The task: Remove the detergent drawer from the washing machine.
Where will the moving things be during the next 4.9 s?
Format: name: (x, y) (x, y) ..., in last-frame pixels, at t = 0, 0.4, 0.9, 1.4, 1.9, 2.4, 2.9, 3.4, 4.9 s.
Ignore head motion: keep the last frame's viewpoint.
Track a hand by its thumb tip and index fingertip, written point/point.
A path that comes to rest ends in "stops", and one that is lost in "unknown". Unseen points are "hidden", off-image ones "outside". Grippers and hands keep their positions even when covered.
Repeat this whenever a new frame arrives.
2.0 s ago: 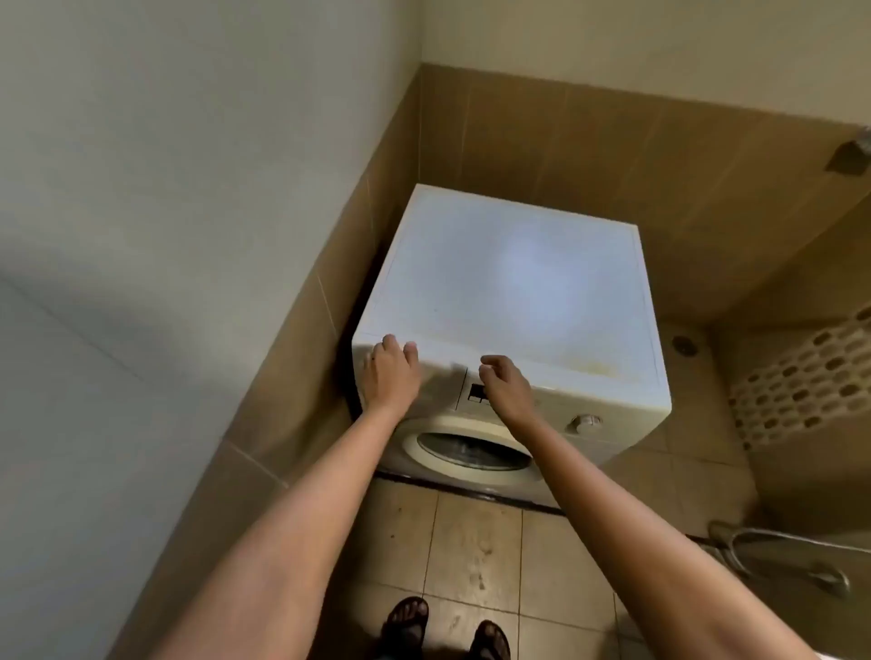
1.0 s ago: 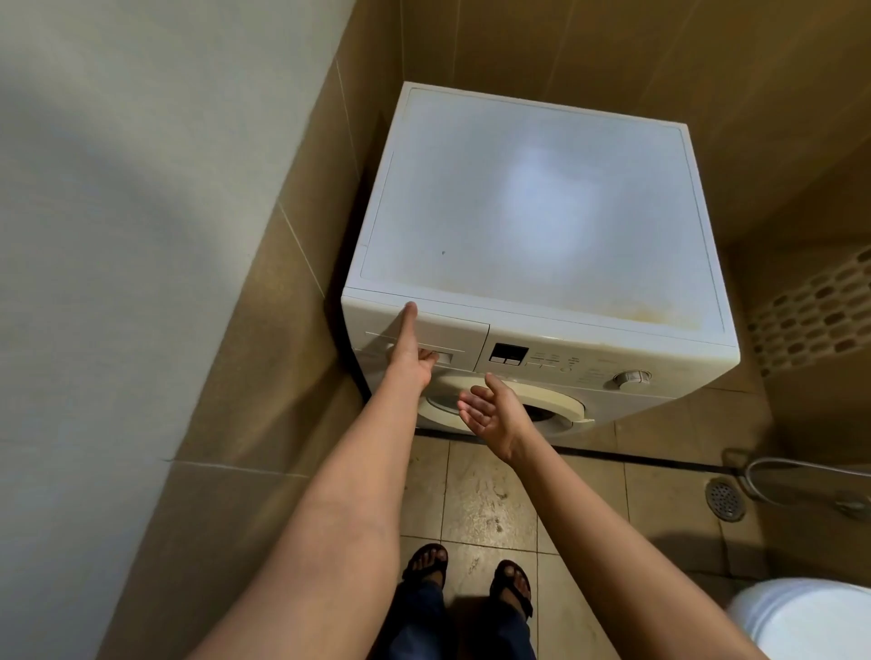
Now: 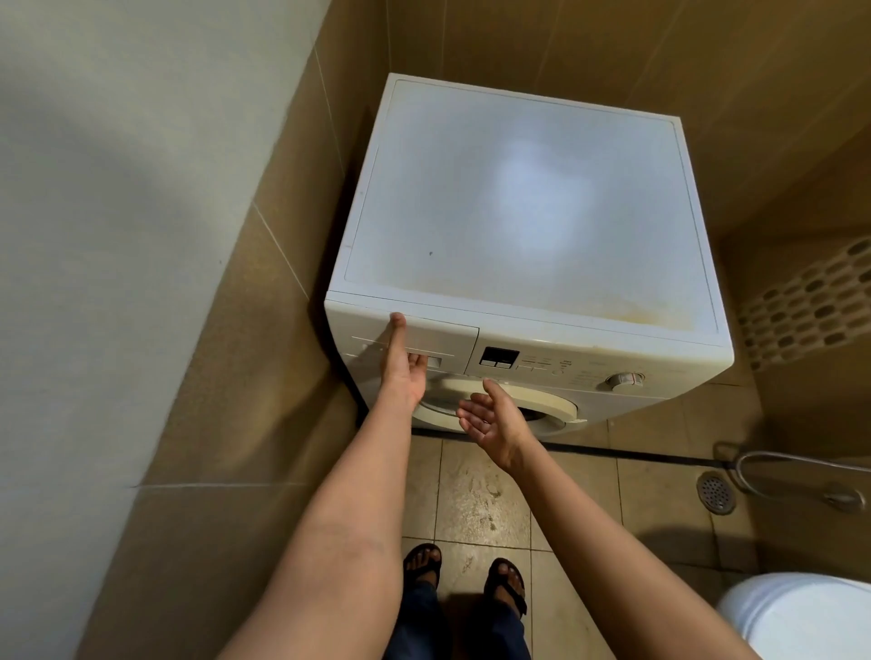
white detergent drawer with blue insert: (406, 339) (401, 341) (396, 360) (393, 386) (396, 384) (393, 385) (393, 386) (392, 384) (390, 379)
left hand: (406, 308)/(410, 325) (399, 331)/(405, 347) (388, 373)/(394, 385) (388, 408)/(380, 420) (391, 412)/(385, 422) (392, 414)/(389, 422) (392, 416)/(389, 424) (390, 416)/(389, 421) (388, 410)/(386, 417)
right hand: (481, 381)/(467, 395) (472, 385)/(458, 398) (493, 398)/(492, 405) (473, 413)/(474, 413) (418, 353)/(421, 370) (409, 343)/(417, 355) (406, 344)/(416, 358) (409, 344)/(416, 360) (422, 358)/(409, 353)

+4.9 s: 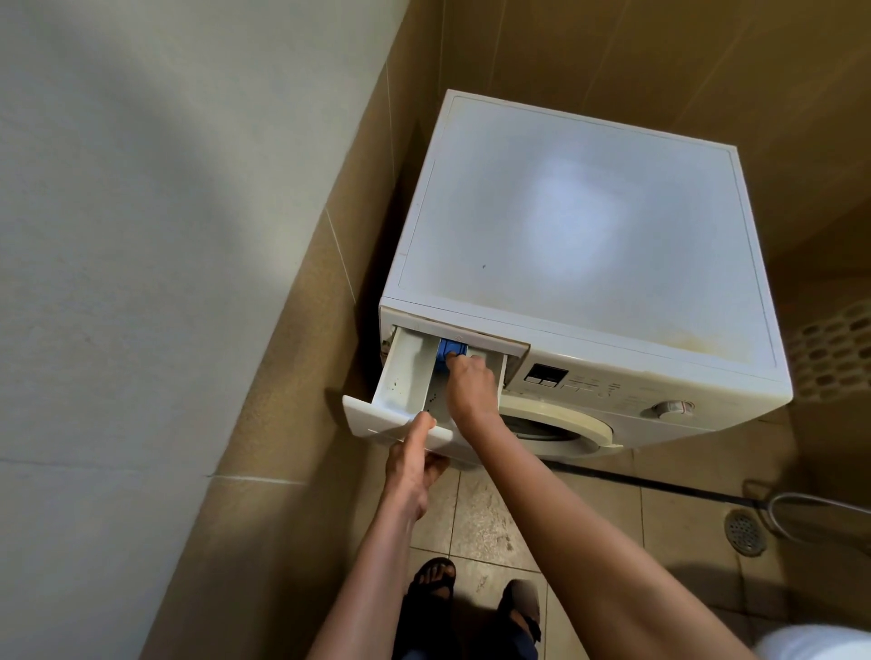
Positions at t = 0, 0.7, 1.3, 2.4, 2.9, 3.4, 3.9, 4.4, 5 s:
white detergent drawer with blue insert: (434, 389) (432, 391) (433, 391) (436, 392) (436, 392) (427, 415) (427, 441) (463, 454) (749, 553)
left hand: (434, 420)/(428, 427) (429, 426)/(428, 431) (432, 424)/(431, 431) (445, 425)/(439, 429) (444, 421)/(436, 428) (420, 462)/(421, 465) (418, 497)/(423, 494) (448, 498)/(446, 496) (729, 594)/(663, 543)
right hand: (470, 371)/(456, 365) (461, 377)/(455, 368) (458, 378)/(453, 368) (469, 377)/(457, 358) (471, 372)/(457, 357) (450, 417)/(441, 387) (450, 450)/(440, 412) (486, 431)/(480, 415) outside

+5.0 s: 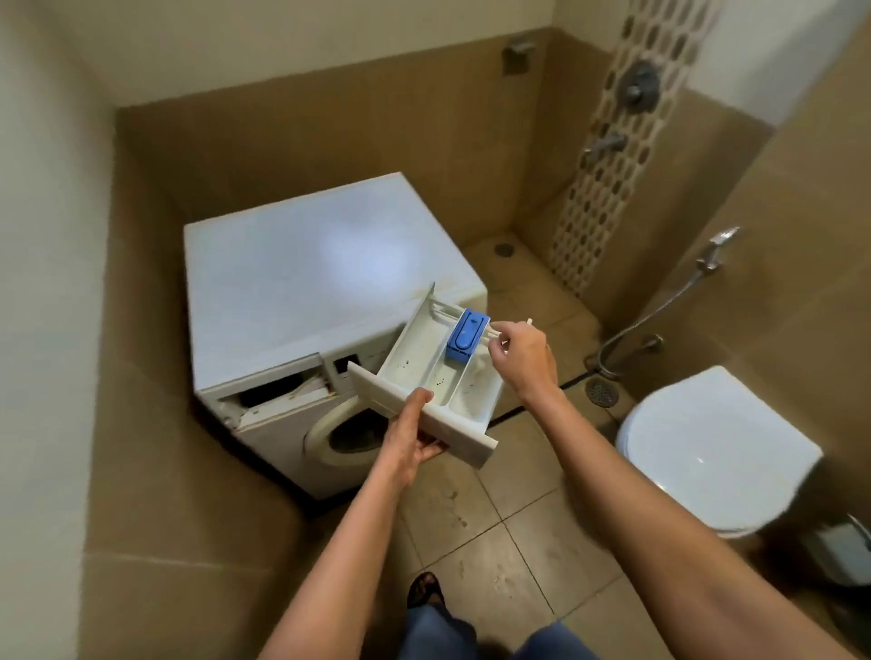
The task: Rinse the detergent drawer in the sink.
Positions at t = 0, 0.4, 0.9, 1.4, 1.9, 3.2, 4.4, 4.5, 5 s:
white detergent drawer with blue insert: (444, 373) (709, 420) outside outside outside outside outside outside outside
left hand: (433, 396)/(420, 402) (695, 438)/(652, 438) outside outside outside outside outside outside outside
right hand: (498, 339)/(492, 328) (860, 434)/(864, 413) outside outside outside outside outside outside outside

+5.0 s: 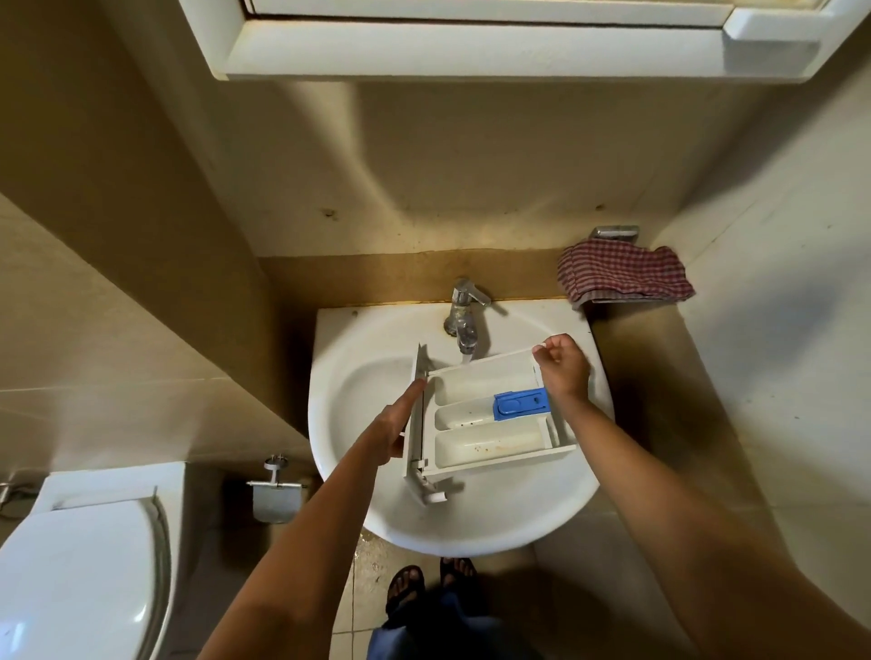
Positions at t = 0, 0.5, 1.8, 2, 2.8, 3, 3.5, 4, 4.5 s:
white detergent drawer with blue insert: (483, 414) (464, 414) (479, 417) (484, 412) (467, 413) (462, 415) (460, 421) (434, 426) (423, 432)
left hand: (425, 374)/(435, 409) (409, 387)/(404, 417) (425, 394)/(431, 418) (427, 396)/(434, 419) (429, 397)/(420, 421) (427, 399)/(413, 425) (431, 404)/(406, 430) (412, 393)/(376, 422) (393, 415)/(358, 436)
right hand: (538, 349)/(543, 349) (511, 345)/(515, 342) (425, 406)/(426, 370) (437, 399)/(443, 364) (444, 408)/(436, 369) (464, 383)/(471, 351) (435, 400)/(425, 362) (472, 370)/(464, 361) (488, 361)/(478, 346)

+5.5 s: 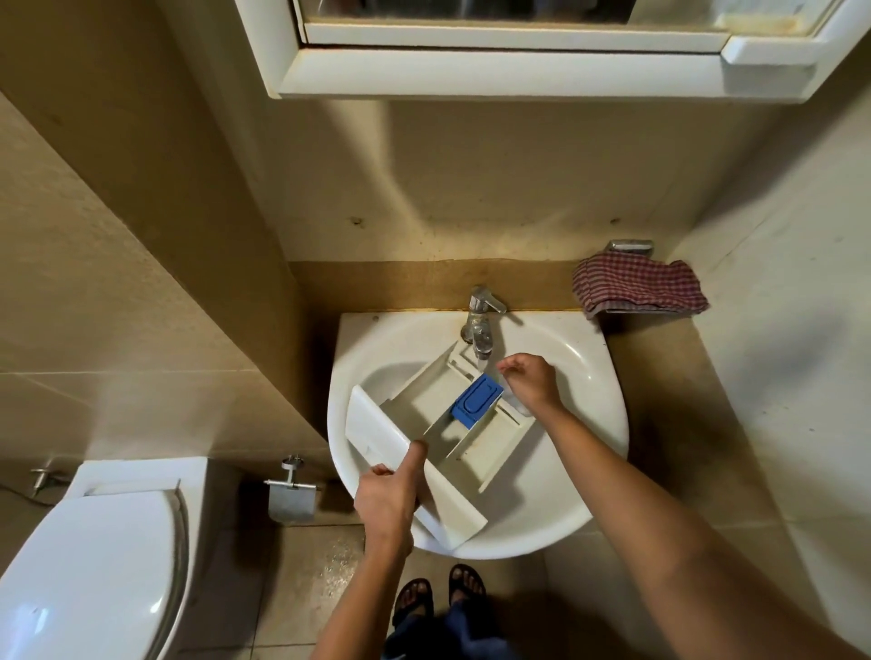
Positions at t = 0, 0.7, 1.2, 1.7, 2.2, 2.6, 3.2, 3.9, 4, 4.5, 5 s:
white detergent drawer with blue insert: (444, 431) (450, 399) (463, 398) (473, 401) (456, 409) (456, 411) (431, 415) (409, 411) (411, 410) (421, 409) (438, 419)
left hand: (423, 440)/(413, 472) (465, 438)/(460, 464) (453, 453)/(457, 453) (481, 462)/(481, 457) (466, 464)/(466, 460) (439, 453)/(445, 462) (389, 422)/(396, 450) (380, 384)/(364, 427) (387, 383)/(363, 424) (414, 392)/(359, 426) (382, 387)/(405, 429)
right hand: (507, 372)/(498, 367) (495, 373)/(498, 363) (509, 375)/(506, 350) (522, 368)/(512, 339) (504, 385)/(490, 375) (471, 427)/(466, 388) (474, 443)/(466, 445) (466, 447)/(449, 436) (477, 433)/(453, 411) (491, 419)/(484, 369) (504, 403)/(488, 398)

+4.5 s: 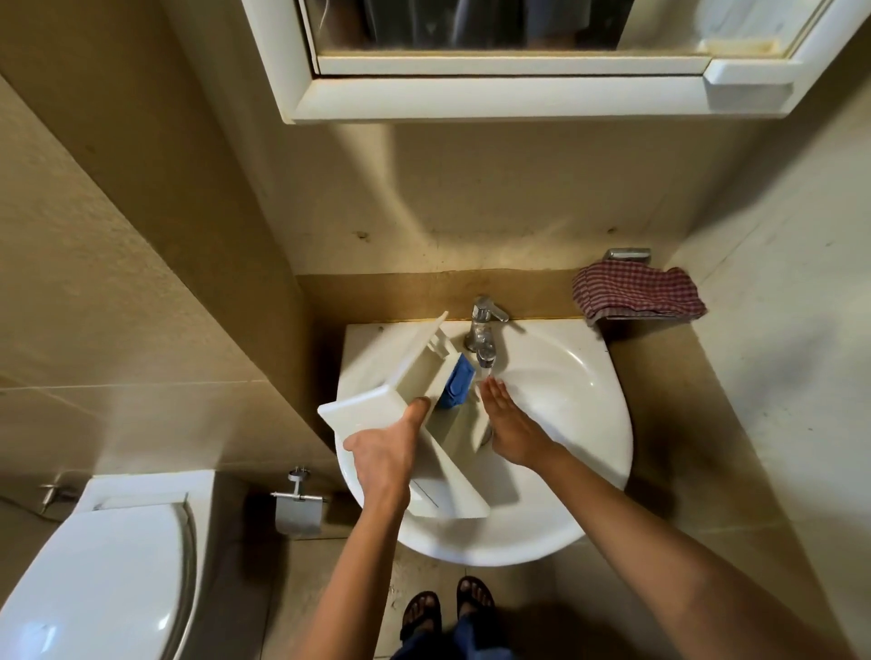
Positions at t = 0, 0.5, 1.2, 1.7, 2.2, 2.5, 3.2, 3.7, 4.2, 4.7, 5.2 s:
white detergent drawer with blue insert: (427, 416) (444, 426) (457, 433) (465, 429) (465, 430) (466, 429) (437, 441) (454, 442) (471, 436) (473, 448) (473, 431)
left hand: (421, 400)/(366, 435) (389, 395)/(412, 438) (405, 444)/(430, 457) (416, 442)/(439, 457) (413, 441)/(437, 457) (414, 439)/(437, 457) (448, 382)/(383, 395) (430, 363)/(403, 412) (461, 357)/(433, 400) (472, 367)/(437, 401) (443, 366)/(430, 415)
right hand: (496, 426)/(488, 377) (509, 410)/(493, 405) (506, 389)/(490, 369) (503, 390)/(495, 364) (504, 392)/(494, 363) (503, 392)/(492, 365) (485, 395)/(473, 392) (516, 387)/(505, 375) (523, 374)/(533, 399) (491, 407)/(487, 377) (492, 388)/(500, 360)

